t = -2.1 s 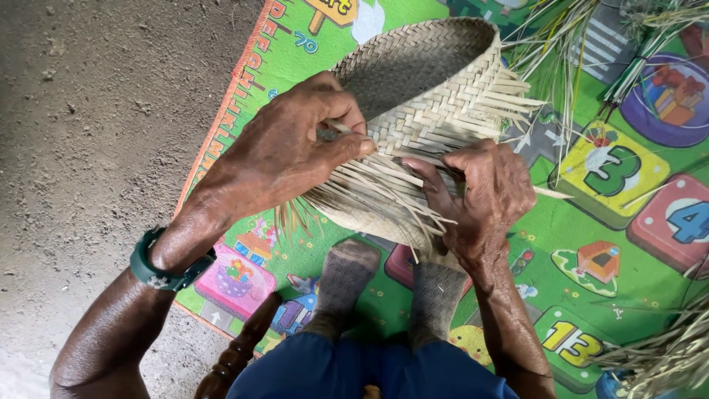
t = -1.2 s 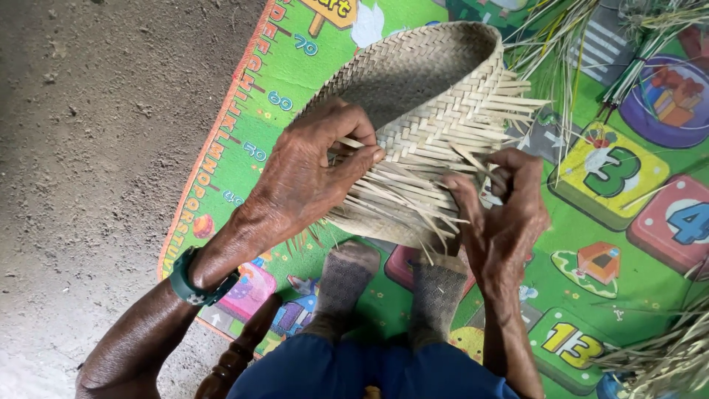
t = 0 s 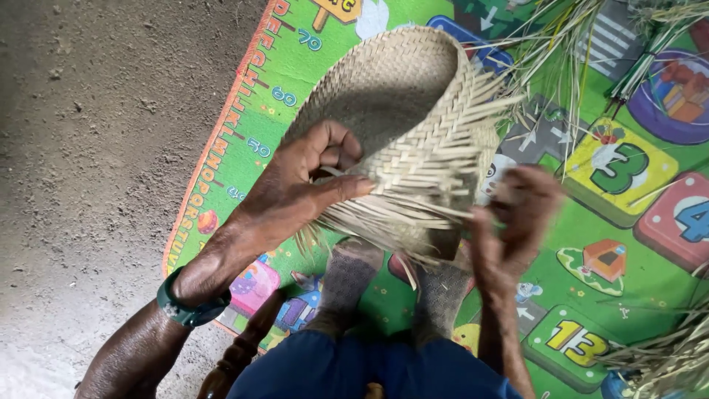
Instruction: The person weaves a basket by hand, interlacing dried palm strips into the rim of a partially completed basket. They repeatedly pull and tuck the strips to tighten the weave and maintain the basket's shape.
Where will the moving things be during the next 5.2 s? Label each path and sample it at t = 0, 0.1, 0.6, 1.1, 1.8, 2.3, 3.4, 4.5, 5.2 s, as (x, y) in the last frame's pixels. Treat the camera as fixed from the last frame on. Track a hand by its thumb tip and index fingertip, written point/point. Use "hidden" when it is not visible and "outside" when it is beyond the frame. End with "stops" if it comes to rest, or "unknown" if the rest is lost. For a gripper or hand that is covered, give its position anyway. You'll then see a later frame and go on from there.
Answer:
woven palm basket: (397, 139) (398, 134) (418, 145) (435, 140) (413, 171) (433, 219) (332, 200) (338, 215) (337, 211)
thin pointed weaving stick: (482, 216) (482, 217) (485, 223) (478, 216) (482, 196) (702, 132) (427, 205) hidden (623, 254)
left hand: (371, 186)/(356, 159) (378, 179)/(365, 137) (424, 183)/(415, 134) (439, 199)/(451, 150) (435, 217)/(423, 220) (411, 221)/(370, 230) (307, 219)/(297, 220) (337, 234)/(318, 231) (335, 218)/(304, 225)
right hand: (485, 204)/(508, 184) (580, 219)/(560, 228) (470, 209)/(463, 188) (468, 210)/(468, 212) (488, 197)/(498, 197) (692, 116)/(688, 129) (400, 226)/(416, 202) (445, 240)/(471, 273) outside

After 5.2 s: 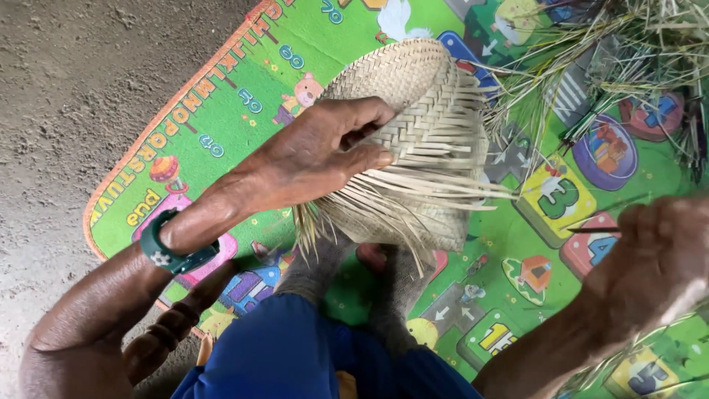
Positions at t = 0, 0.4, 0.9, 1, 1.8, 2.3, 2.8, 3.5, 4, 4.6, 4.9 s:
woven palm basket: (401, 144) (411, 141) (416, 141) (412, 145) (421, 140) (395, 133) (400, 137) (400, 136) (404, 143) (417, 144) (421, 144)
thin pointed weaving stick: (604, 229) (491, 203) (508, 210) (505, 217) (535, 200) (547, 155) (536, 187) (532, 194) (528, 197) (513, 196) (507, 195)
left hand: (393, 154)/(366, 151) (426, 160)/(431, 148) (417, 208)/(449, 142) (419, 206)/(453, 147) (441, 193)/(453, 161) (392, 144)/(341, 169) (399, 149)/(381, 177) (401, 148)/(378, 176) (410, 157)/(391, 183) (428, 155)/(407, 177) (402, 134)/(406, 143)
right hand: (684, 209)/(670, 227) (452, 199)/(470, 175) (468, 197)/(484, 193) (477, 203)/(491, 206) (479, 190)/(482, 184) (554, 179)/(539, 146) (488, 173)/(471, 161) (492, 175)/(470, 163) (481, 184)/(468, 175) (489, 181)/(470, 176) (473, 178)/(469, 174)

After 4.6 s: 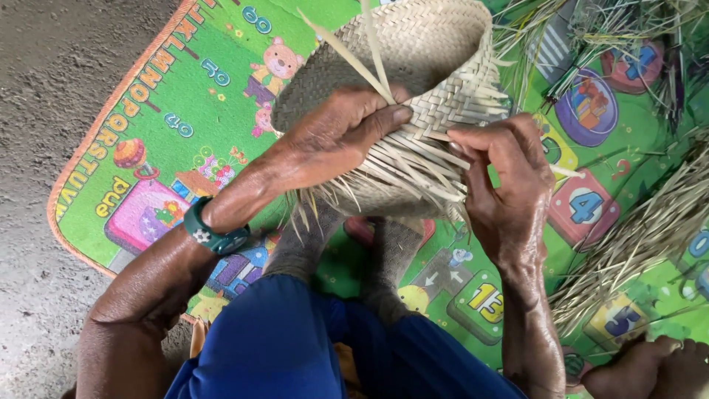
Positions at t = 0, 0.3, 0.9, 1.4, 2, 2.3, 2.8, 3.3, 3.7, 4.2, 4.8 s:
woven palm basket: (397, 102) (400, 102) (399, 104) (406, 100) (402, 98) (387, 111) (395, 124) (394, 128) (397, 125) (387, 124) (386, 125)
thin pointed weaving stick: (498, 153) (493, 151) (476, 150) (483, 139) (477, 146) (486, 166) (473, 165) (464, 181) (469, 180) (469, 187) (471, 186)
left hand: (409, 113)/(387, 139) (380, 90)/(385, 102) (380, 121)/(373, 118) (375, 129)/(395, 128) (366, 120)/(350, 97) (392, 178)/(397, 170) (374, 191)/(385, 191) (360, 192)/(359, 191) (347, 171)/(340, 178) (334, 167)/(327, 172) (332, 178)/(328, 179)
right hand: (473, 139)/(454, 134) (457, 136)/(453, 133) (452, 144)/(456, 144) (466, 136)/(463, 134) (456, 142)/(457, 137) (424, 179)/(465, 159) (396, 197)/(443, 166) (384, 197)/(432, 183) (408, 182)/(427, 174) (397, 177)/(427, 182) (391, 174)/(430, 183)

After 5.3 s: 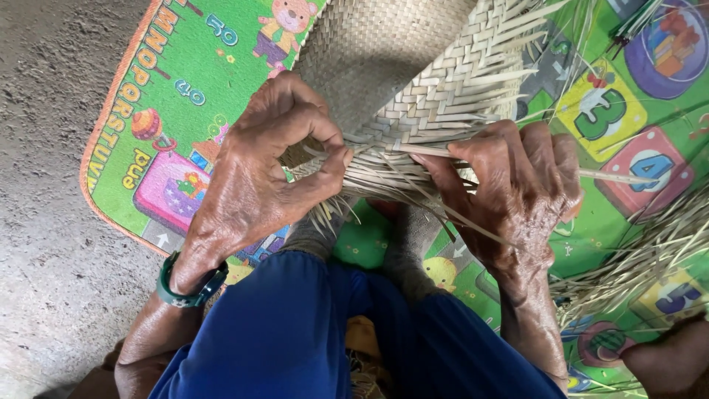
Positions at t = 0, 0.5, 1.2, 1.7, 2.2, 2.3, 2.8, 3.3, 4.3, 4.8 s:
woven palm basket: (410, 91) (414, 92) (414, 86) (392, 82) (399, 85) (402, 85) (406, 84) (399, 81) (389, 79) (416, 74)
thin pointed weaving stick: (515, 163) (524, 163) (479, 131) (463, 184) (463, 179) (465, 181) (529, 157) (649, 145) (591, 191) (525, 164)
left hand: (341, 151)/(337, 160) (363, 147)/(351, 149) (383, 136)/(367, 113) (393, 146)/(380, 154) (392, 156)/(393, 165) (400, 167)/(413, 161) (397, 145)/(394, 152) (404, 121)/(376, 129) (364, 137)/(412, 126) (412, 124)/(441, 119)
right hand: (416, 148)/(462, 160) (416, 150)/(469, 161) (430, 163)/(461, 135) (433, 168)/(437, 156) (441, 163)/(440, 164) (446, 167)/(437, 172) (521, 162)/(520, 172) (656, 206)/(672, 122) (536, 155)/(443, 136) (473, 156)/(472, 145)

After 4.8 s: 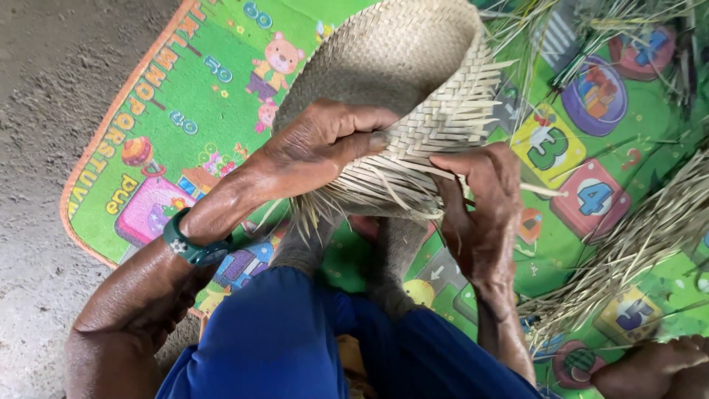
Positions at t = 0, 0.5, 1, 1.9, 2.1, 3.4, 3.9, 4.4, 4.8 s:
woven palm basket: (393, 105) (467, 120) (495, 80) (492, 43) (465, 33) (445, 34) (448, 36) (444, 43) (448, 45)
thin pointed weaving stick: (482, 176) (578, 83) (568, 66) (554, 44) (549, 44) (527, 73) (527, 69) (501, 80) (517, 108)
left hand: (391, 143)/(414, 140) (482, 57)/outside (537, 24)/(535, 18) outside/(477, 7) (427, 21)/(411, 26) (366, 64)/(355, 77) (365, 69)/(358, 80) (390, 67)/(379, 71) (402, 73)/(383, 71)
right hand: (441, 172)/(439, 161) (546, 84)/(559, 60) (532, 64)/(546, 44) (523, 44)/(544, 25) (488, 47)/(510, 25) (436, 71)/(482, 74) (432, 78)/(478, 73) (426, 81)/(474, 75) (469, 91)/(480, 76)

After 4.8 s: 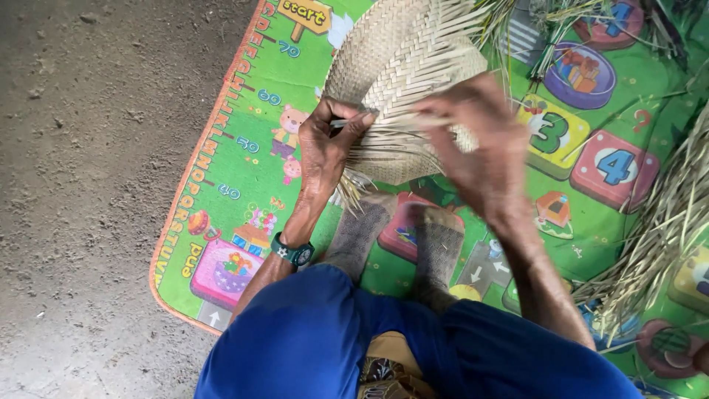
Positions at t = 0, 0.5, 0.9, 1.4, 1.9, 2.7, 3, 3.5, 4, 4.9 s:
thin pointed weaving stick: (454, 120) (419, 131) (426, 123) (417, 134) (434, 132) (501, 94) (514, 79) (519, 106) (506, 120) (488, 111)
left hand: (372, 117)/(357, 120) (382, 119)/(366, 121) (391, 127)/(383, 131) (396, 123)/(391, 124) (404, 125)/(399, 129) (394, 135)/(355, 140) (390, 131)/(355, 140) (380, 122)/(335, 134) (383, 121)/(337, 131) (395, 125)/(367, 143)
right hand: (417, 117)/(418, 107) (400, 128)/(403, 123) (409, 124)/(418, 106) (409, 129)/(405, 116) (425, 125)/(414, 122) (495, 89)/(485, 79) (498, 76)/(496, 66) (443, 116)/(399, 115) (464, 117)/(413, 118) (423, 125)/(410, 125)

